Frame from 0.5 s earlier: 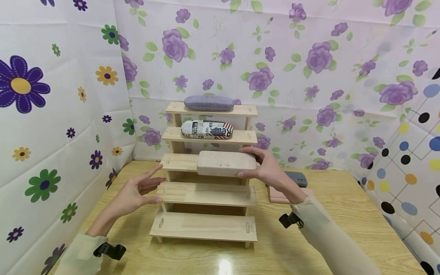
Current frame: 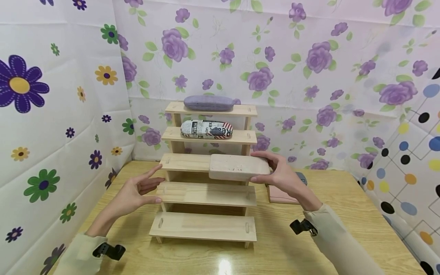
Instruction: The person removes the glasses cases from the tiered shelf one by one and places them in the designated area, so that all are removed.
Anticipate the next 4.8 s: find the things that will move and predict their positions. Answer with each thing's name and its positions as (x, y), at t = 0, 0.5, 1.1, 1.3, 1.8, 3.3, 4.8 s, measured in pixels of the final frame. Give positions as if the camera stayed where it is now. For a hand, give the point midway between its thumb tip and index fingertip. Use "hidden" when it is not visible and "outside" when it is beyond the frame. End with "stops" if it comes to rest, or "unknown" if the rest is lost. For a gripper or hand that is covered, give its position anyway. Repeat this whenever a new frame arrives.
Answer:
beige rectangular glasses case: (239, 167) (259, 174) (280, 185) (287, 188) (302, 198) (298, 212) (296, 211)
right hand: (247, 165) (266, 173) (287, 182) (295, 185) (309, 195) (303, 207) (299, 208)

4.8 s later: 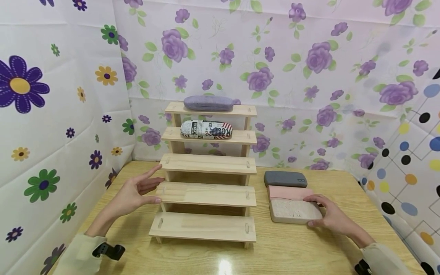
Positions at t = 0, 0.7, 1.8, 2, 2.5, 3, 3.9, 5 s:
right hand: (300, 209) (300, 208) (301, 199) (296, 197) (277, 187) (258, 165) (228, 133) (223, 131)

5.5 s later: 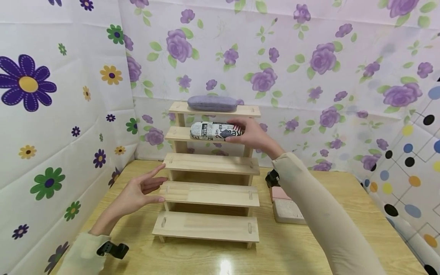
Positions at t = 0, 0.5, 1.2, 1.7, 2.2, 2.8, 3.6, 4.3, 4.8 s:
newspaper-print glasses case: (217, 131) (219, 132) (219, 133) (220, 133) (222, 133) (231, 139) (242, 153) (257, 169) (273, 182)
right hand: (223, 131) (225, 133) (226, 131) (227, 130) (231, 132) (238, 137) (250, 152) (265, 168) (281, 180)

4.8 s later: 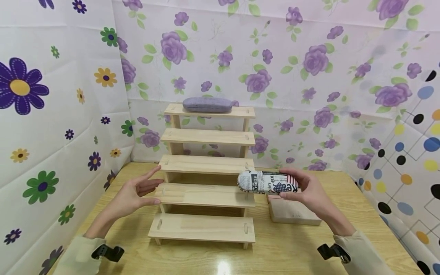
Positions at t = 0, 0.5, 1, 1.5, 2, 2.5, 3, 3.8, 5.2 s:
newspaper-print glasses case: (268, 183) (284, 195) (296, 210) (303, 225) (305, 232) (304, 234) stops
right hand: (275, 180) (290, 192) (303, 205) (308, 220) (310, 225) (309, 227) (307, 230) (311, 232) (312, 232)

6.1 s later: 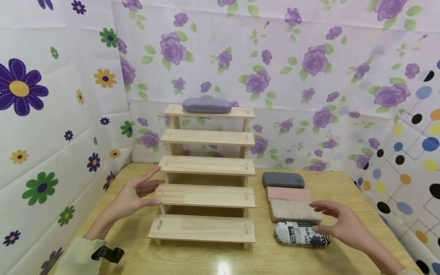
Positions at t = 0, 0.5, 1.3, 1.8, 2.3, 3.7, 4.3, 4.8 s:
right hand: (305, 213) (278, 198) (243, 159) (232, 128) (225, 108) (227, 106) (223, 107) (222, 107)

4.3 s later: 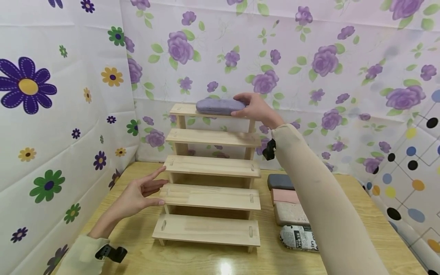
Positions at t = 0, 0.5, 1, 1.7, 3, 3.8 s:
purple glasses case: (221, 107) (221, 107) (221, 108) (222, 113) (235, 145) (258, 164)
right hand: (230, 107) (229, 107) (229, 106) (231, 111) (245, 145) (267, 163)

